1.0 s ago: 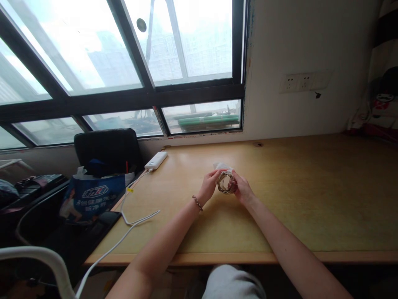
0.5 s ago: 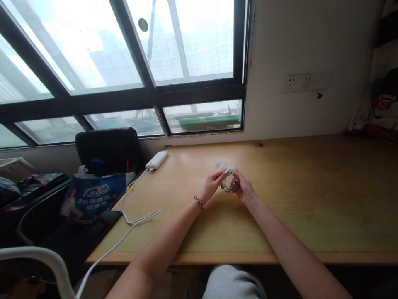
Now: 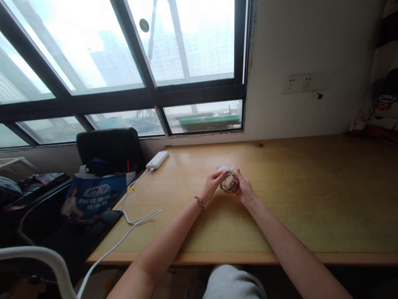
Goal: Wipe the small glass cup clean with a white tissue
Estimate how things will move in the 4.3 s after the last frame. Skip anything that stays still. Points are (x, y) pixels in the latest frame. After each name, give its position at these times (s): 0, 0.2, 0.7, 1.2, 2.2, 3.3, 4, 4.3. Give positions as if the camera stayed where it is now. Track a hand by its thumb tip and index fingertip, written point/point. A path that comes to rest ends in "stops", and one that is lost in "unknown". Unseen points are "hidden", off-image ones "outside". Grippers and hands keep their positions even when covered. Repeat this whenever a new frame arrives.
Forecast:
small glass cup: (229, 182) (235, 177) (235, 179) (238, 178) (244, 176) (240, 179) (238, 185) (237, 176)
white tissue: (223, 170) (222, 170) (221, 169) (226, 171) (232, 174) (229, 174) (232, 175) (239, 181)
left hand: (226, 174)/(229, 171) (226, 174)/(228, 170) (228, 176)/(230, 170) (230, 180)/(235, 175) (233, 187)/(240, 182) (232, 185)/(238, 177) (234, 186)/(241, 179) (238, 194)/(248, 189)
right hand: (237, 170)/(233, 176) (244, 168)/(242, 174) (241, 170)/(241, 174) (245, 169)/(244, 173) (251, 169)/(249, 174) (251, 170)/(241, 172) (242, 172)/(236, 174) (246, 173)/(242, 174)

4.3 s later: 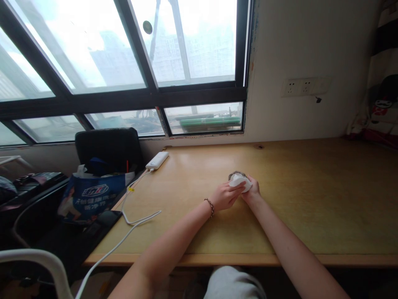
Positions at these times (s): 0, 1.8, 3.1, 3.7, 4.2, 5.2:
small glass cup: (238, 178) (246, 175) (236, 179) (234, 174) (242, 173) (293, 161)
white tissue: (240, 182) (229, 178) (224, 173) (224, 182) (229, 186) (232, 182)
left hand: (239, 195)/(248, 190) (237, 183)/(238, 173) (229, 173)/(234, 172) (223, 173)/(232, 175) (228, 177)/(233, 182) (227, 175)/(231, 176)
right hand: (246, 175)/(242, 175) (255, 173)/(250, 174) (244, 173)/(242, 178) (227, 184)/(227, 180) (234, 178)/(235, 178) (286, 163)/(290, 163)

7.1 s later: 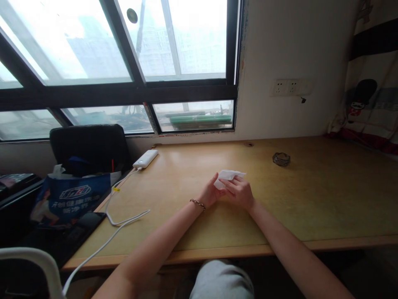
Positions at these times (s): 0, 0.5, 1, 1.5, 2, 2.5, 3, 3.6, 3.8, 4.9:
white tissue: (229, 178) (223, 175) (229, 180) (229, 176) (230, 178) (231, 182) (230, 182) (236, 181) (237, 180) (226, 180)
left hand: (219, 174)/(228, 176) (220, 176)/(223, 174) (221, 178)/(225, 177) (219, 180)/(221, 177) (220, 178)/(224, 178) (218, 182)/(221, 180) (217, 182)/(219, 182) (225, 191)/(231, 189) (222, 189)/(227, 191) (228, 188)/(233, 184)
right hand: (225, 188)/(222, 179) (236, 172)/(231, 172) (235, 177)/(233, 176) (237, 177)/(235, 177) (238, 178)/(235, 177) (242, 181)/(240, 179) (242, 179)/(242, 180) (243, 173)/(246, 169) (243, 173)/(245, 167) (238, 174)/(224, 178)

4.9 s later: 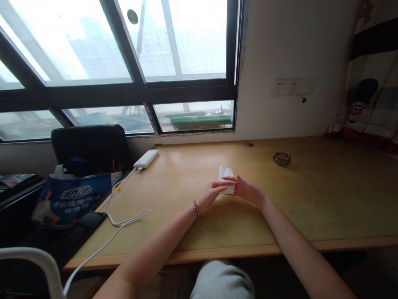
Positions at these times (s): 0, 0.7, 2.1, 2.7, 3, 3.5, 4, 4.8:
white tissue: (226, 179) (229, 185) (245, 181) (285, 187) (295, 190) (299, 193) stops
left hand: (228, 188)/(233, 184) (230, 190)/(235, 192) (226, 188)/(229, 191) (225, 191)/(228, 192) (223, 193)/(227, 194) (225, 190)/(227, 188) unknown
right hand: (238, 174)/(224, 178) (238, 172)/(227, 172) (243, 182)/(239, 179) (279, 191)/(275, 188) (291, 194)/(285, 189) (271, 195)/(265, 188) (206, 187)/(203, 176) (209, 186)/(206, 176)

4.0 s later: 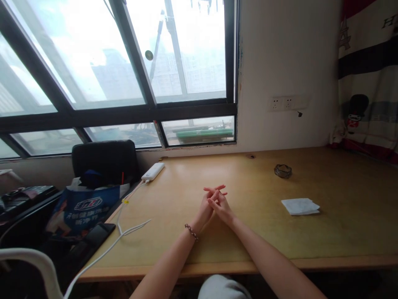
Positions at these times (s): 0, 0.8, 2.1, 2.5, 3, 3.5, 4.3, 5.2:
right hand: (208, 199)/(205, 188) (211, 198)/(208, 188) (220, 191)/(218, 192) (220, 191)/(219, 191) (220, 191)/(219, 191) (221, 191)/(219, 191) (221, 190)/(219, 188) (257, 191)/(268, 188)

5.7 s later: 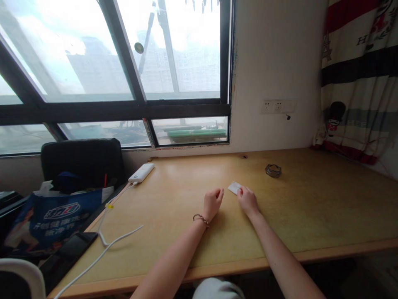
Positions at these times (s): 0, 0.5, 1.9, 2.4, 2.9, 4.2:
small glass cup: (273, 171) (273, 171) (227, 157) (172, 173) stops
white tissue: (238, 189) (213, 194) (198, 201) (196, 204) (195, 205) (200, 206)
left hand: (223, 190)/(220, 199) (261, 197)/(255, 204) (228, 163)/(227, 163) (173, 178)/(174, 175) (174, 179)/(174, 177) (211, 201)/(211, 192)
right hand: (241, 191)/(239, 191) (210, 196)/(210, 201) (202, 204)/(198, 201) (204, 201)/(200, 201) (205, 201)/(201, 201) (215, 192)/(211, 193)

